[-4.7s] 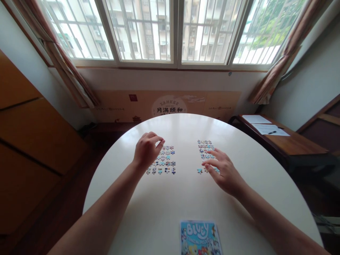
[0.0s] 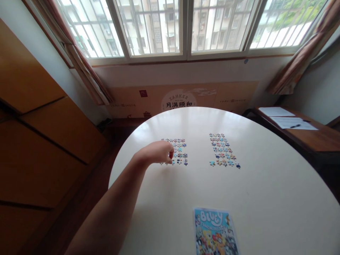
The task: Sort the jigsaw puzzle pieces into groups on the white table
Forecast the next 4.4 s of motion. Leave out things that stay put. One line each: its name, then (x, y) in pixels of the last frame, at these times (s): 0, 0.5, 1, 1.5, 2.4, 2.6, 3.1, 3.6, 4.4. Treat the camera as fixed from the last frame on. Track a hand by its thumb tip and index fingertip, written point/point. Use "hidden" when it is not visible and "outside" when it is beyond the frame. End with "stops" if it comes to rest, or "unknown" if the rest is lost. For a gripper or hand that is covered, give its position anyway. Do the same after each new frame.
blue and yellow jigsaw piece: (173, 162) (172, 164) (174, 170) (192, 181) (205, 175) (206, 172) (211, 170) (210, 166) (209, 166)
left hand: (169, 165)/(170, 163) (170, 164)/(172, 163) (173, 171)/(175, 168) (188, 179)/(190, 180) (201, 177)/(198, 177) (202, 172)/(202, 172) (207, 171)/(208, 169) (207, 166)/(208, 165) (206, 166)/(205, 166)

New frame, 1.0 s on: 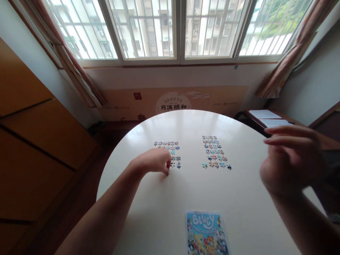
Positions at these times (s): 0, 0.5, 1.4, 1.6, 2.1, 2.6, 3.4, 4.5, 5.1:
blue and yellow jigsaw piece: (167, 173) (185, 183) (198, 177) (199, 174) (204, 172) (203, 168) stops
left hand: (166, 174)/(168, 171) (181, 182)/(183, 183) (194, 179)/(191, 179) (195, 175)/(195, 175) (200, 173)/(201, 171) (200, 168)/(201, 167) (199, 168)/(198, 168) (197, 167)/(197, 172) (201, 168)/(204, 169)

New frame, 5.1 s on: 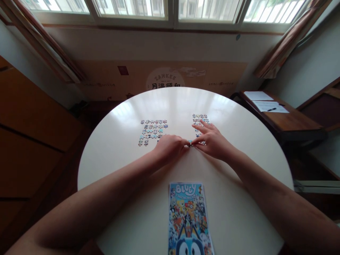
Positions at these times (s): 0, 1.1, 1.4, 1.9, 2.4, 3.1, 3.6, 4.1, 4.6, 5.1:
multicolored jigsaw piece: (161, 126) (161, 126) (161, 126) (161, 126) (161, 126) (161, 126) (161, 126) (156, 125) (167, 127) (187, 130)
left hand: (186, 146)/(190, 147) (165, 130)/(168, 131) (154, 122)/(156, 123) (156, 127)/(158, 128) (155, 127)/(157, 128) (155, 126)/(156, 128) (153, 121)/(154, 119) (155, 123)/(156, 123) (176, 120)/(175, 121) (187, 130)/(188, 134)
right hand: (194, 145)/(192, 146) (194, 144)/(191, 147) (195, 141)/(192, 142) (194, 140)/(190, 142) (195, 139)/(190, 141) (195, 140)/(190, 141) (194, 140)/(190, 142) (194, 139)/(189, 141) (196, 133)/(191, 132) (192, 136)/(190, 134)

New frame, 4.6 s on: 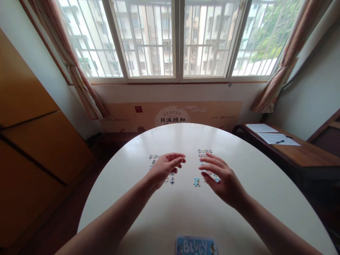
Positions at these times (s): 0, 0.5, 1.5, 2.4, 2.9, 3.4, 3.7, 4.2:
multicolored jigsaw piece: (177, 163) (196, 170) (198, 189) stops
left hand: (185, 158)/(184, 159) (196, 169)/(197, 173) (191, 180)/(197, 183) (192, 183)/(197, 187) (191, 184)/(200, 189) (190, 178)/(199, 176) (190, 176)/(197, 174) (197, 181)/(188, 187)
right hand: (205, 172)/(200, 171) (201, 175)/(199, 174) (200, 190)/(198, 194) (202, 185)/(201, 188) (210, 169)/(206, 169) stops

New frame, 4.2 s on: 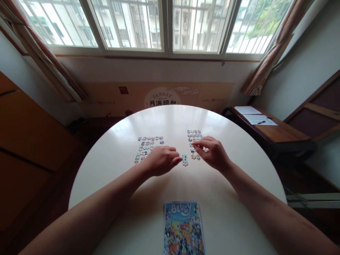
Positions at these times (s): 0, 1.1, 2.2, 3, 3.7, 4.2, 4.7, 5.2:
dark patterned jigsaw piece: (142, 159) (142, 159) (142, 159) (142, 159) (141, 162) (143, 169) (176, 177) (179, 177)
left hand: (183, 158)/(175, 164) (195, 183)/(177, 182) (195, 184)/(178, 181) (140, 154)/(138, 157) (138, 164)/(141, 161) (139, 172)/(143, 168) (169, 171)/(176, 176) (173, 177)/(172, 178)
right hand: (196, 146)/(192, 146) (194, 149)/(191, 150) (193, 151)/(190, 152) (192, 151)/(189, 152) (192, 151)/(189, 152) (192, 153)/(188, 154) (192, 153)/(188, 153) (191, 160)/(187, 162)

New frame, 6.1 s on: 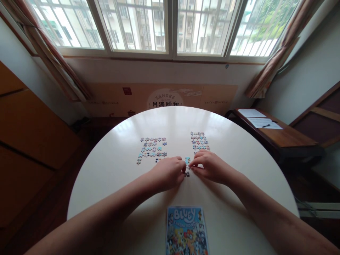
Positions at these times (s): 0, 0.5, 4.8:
dark patterned jigsaw piece: (187, 174) (188, 169) (185, 181)
left hand: (182, 175)/(183, 174) (185, 170)/(185, 170) (173, 151)/(173, 154)
right hand: (193, 168)/(189, 171) (192, 168)/(189, 171) (220, 186)/(195, 189)

